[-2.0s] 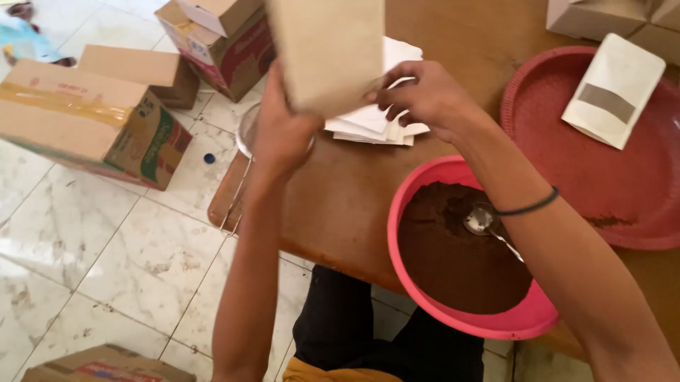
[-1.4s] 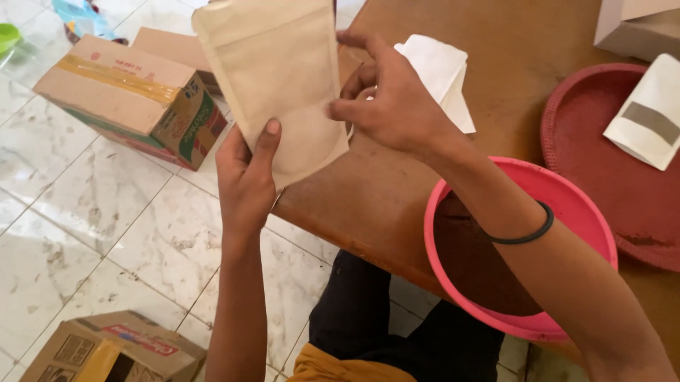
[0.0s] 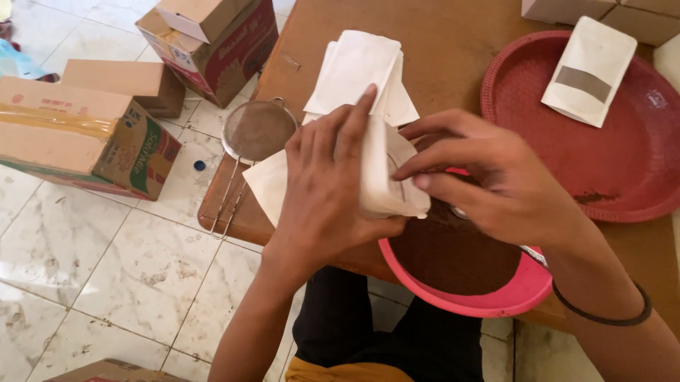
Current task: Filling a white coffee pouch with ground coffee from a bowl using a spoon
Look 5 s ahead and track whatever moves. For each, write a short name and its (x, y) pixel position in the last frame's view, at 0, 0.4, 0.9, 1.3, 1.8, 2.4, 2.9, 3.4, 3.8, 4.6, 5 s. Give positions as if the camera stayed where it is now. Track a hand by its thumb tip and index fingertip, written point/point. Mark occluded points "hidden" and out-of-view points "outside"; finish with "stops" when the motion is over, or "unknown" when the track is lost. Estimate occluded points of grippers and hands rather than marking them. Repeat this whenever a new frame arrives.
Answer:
white coffee pouch with window: (345, 178) (381, 158) (392, 143) (380, 141) (384, 143) (368, 144) (386, 146) (374, 148) (380, 165) (396, 162) (418, 176)
metal spoon: (526, 249) (526, 249) (526, 249) (526, 249) (526, 249) (526, 249) (526, 249) (526, 249) (514, 237) (502, 224) (526, 193)
left hand: (402, 220)/(366, 95) (294, 143)/(252, 116) (311, 158)/(285, 142) (288, 158)/(256, 157) (294, 157)/(254, 165) (404, 197)/(405, 81) (393, 213)/(375, 92) (403, 198)/(393, 97) (429, 210)/(435, 115) (417, 208)/(448, 131) (436, 225)/(457, 142)
right hand: (417, 180)/(402, 173) (435, 163)/(429, 160) (425, 152)/(441, 150) (433, 152)/(438, 136) (458, 142)/(437, 152) (461, 110)/(410, 110) (427, 161)/(417, 147) (414, 161)/(403, 153) (439, 178)/(421, 176) (530, 260)/(545, 250) (530, 221)/(535, 212)

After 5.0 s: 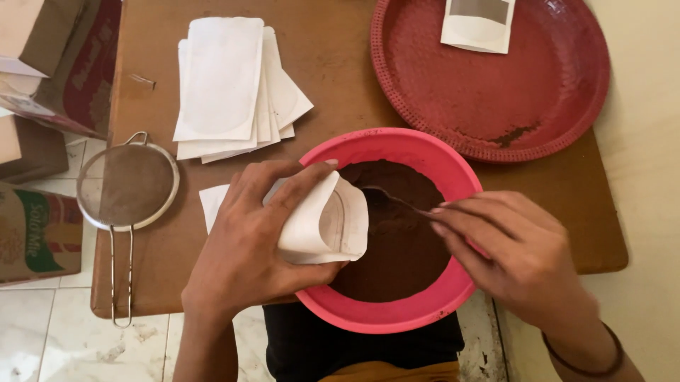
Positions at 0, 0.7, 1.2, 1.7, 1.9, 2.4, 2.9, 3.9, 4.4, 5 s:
white coffee pouch with window: (295, 218) (283, 223) (288, 234) (283, 236) (281, 235) (273, 227) (279, 215) (403, 182) (382, 193) (334, 208)
metal spoon: (416, 209) (443, 200) (439, 220) (451, 214) (455, 212) (486, 197) (476, 198) (548, 162) (500, 200) hidden
left hand: (338, 262)/(326, 164) (322, 274)/(310, 172) (328, 281)/(305, 183) (318, 284)/(313, 184) (323, 279)/(327, 178) (341, 260)/(344, 174) (345, 248)/(359, 162) (435, 252)/(456, 109) (427, 229)/(368, 78) (374, 269)/(296, 100)
right hand: (435, 230)/(438, 220) (454, 236)/(449, 224) (459, 219)/(461, 218) (474, 196)/(469, 202) (484, 187)/(475, 190) (523, 161)/(512, 167) (508, 159)/(494, 164) (567, 86)/(556, 98) (478, 66)/(489, 121) outside/(414, 329)

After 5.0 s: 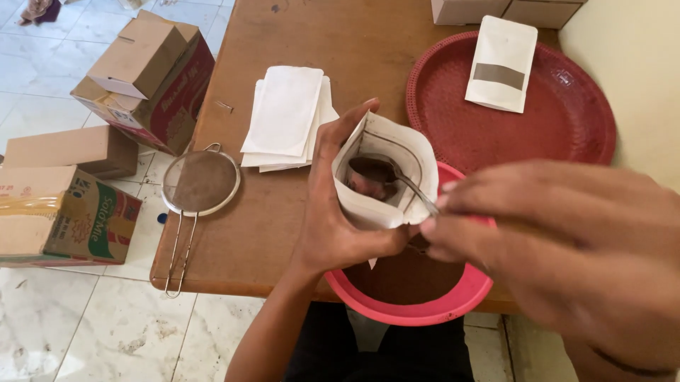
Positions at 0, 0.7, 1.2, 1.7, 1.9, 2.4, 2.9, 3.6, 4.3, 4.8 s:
white coffee pouch with window: (382, 178) (388, 192) (359, 181) (338, 205) (335, 221) (321, 226) (319, 227) (311, 224) (338, 215) (354, 207)
metal spoon: (416, 191) (436, 203) (473, 198) (489, 197) (452, 198) (439, 211) (440, 216) (462, 210) (488, 213) (493, 205)
left hand: (405, 227)/(369, 108) (415, 236)/(375, 118) (397, 228)/(351, 109) (358, 259)/(339, 141) (351, 267)/(352, 174) (349, 265)/(359, 191) (348, 267)/(360, 193) (357, 266)/(369, 189) (384, 255)/(407, 180) (403, 253)/(434, 174)
right hand: (446, 249)/(432, 221) (527, 269)/(498, 239) unknown

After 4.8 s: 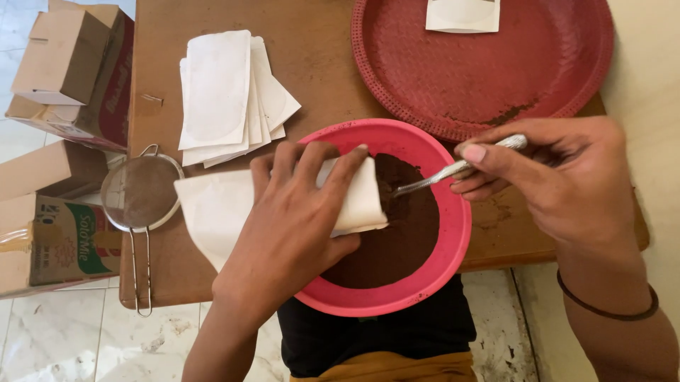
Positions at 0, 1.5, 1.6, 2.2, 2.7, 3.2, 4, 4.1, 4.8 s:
white coffee pouch with window: (278, 207) (273, 212) (278, 211) (279, 212) (208, 205) (126, 251) (245, 239) (246, 236) (274, 221)
metal spoon: (436, 177) (322, 272) (298, 255) (328, 251) (495, 156) (369, 180) (417, 168) (430, 163) (458, 185)
left hand: (351, 243)/(363, 149) (312, 255)/(215, 134) (317, 253)/(222, 138) (313, 252)/(222, 136) (260, 242)/(181, 116) (196, 301)/(115, 150) (315, 271)/(294, 168) (315, 265)/(297, 165) (346, 254)/(310, 132)
right hand: (466, 149)/(463, 143) (377, 345)/(338, 315) (372, 340)/(346, 319) (399, 306)/(371, 290) outside/(647, 213) (394, 208)/(389, 202) (449, 147)/(455, 139) (475, 136)/(479, 128) (525, 171)/(521, 156)

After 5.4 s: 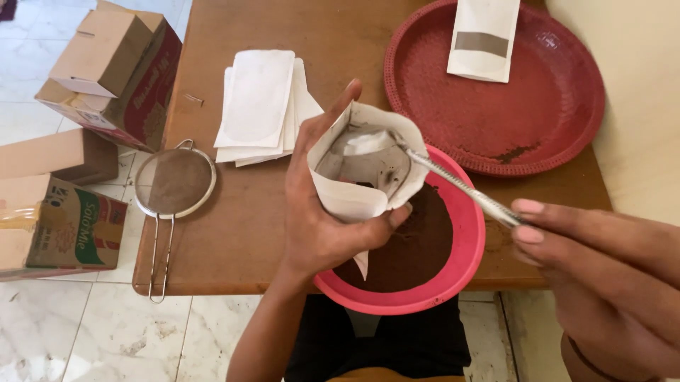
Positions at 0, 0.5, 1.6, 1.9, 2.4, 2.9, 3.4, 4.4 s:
white coffee pouch with window: (364, 175) (357, 169) (245, 201) (231, 239) (164, 359) outside (449, 316) (545, 205)
metal spoon: (446, 175) (446, 163) (439, 209) (438, 213) (391, 233) (315, 235) stops
pink bowl of ground coffee: (395, 228) (395, 228) (395, 228) (386, 226) (337, 237) (260, 239) (251, 236) (251, 236)
left hand: (405, 209)/(349, 93) (396, 194)/(334, 95) (236, 234)/(217, 89) (225, 270)/(231, 122) outside/(206, 219) outside/(190, 252) (413, 324)/(478, 215) (394, 379)/(409, 358)
right hand: (537, 250)/(533, 226) (528, 228)/(526, 234) (459, 216)/(468, 207) (451, 209)/(465, 190) (392, 229)/(405, 204) (302, 237)/(313, 213) (480, 350)/(469, 306) (494, 260)/(505, 246)

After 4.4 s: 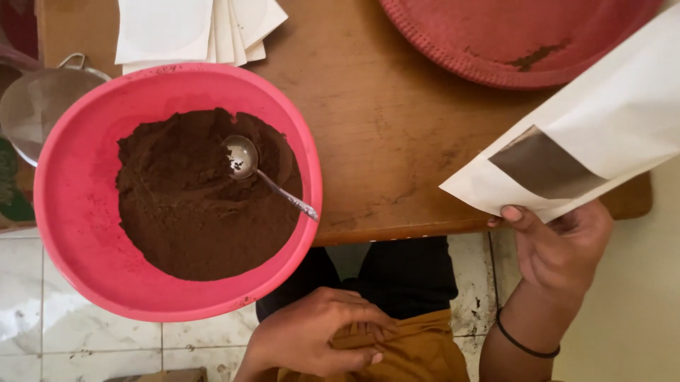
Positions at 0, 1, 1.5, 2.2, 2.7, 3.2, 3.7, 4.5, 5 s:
white coffee pouch with window: (590, 133) (406, 108) (405, 138) (399, 146) (404, 140) (402, 118) (459, 87) (421, 129) (420, 156)
left hand: (378, 358)/(396, 329) (422, 200)/(404, 174) (424, 203)/(405, 176) (415, 181)/(400, 167) (345, 163)/(364, 190) (375, 166)/(378, 174) (421, 198)/(387, 149) (402, 207)/(395, 197) (413, 197)/(404, 205)
right hand: (506, 209)/(522, 190) (412, 206)/(415, 177) (404, 212)/(412, 181) (407, 192)/(415, 184) (452, 168)/(432, 184) (434, 166)/(423, 184) (492, 158)/(458, 139) (418, 197)/(429, 177) (423, 197)/(435, 202)

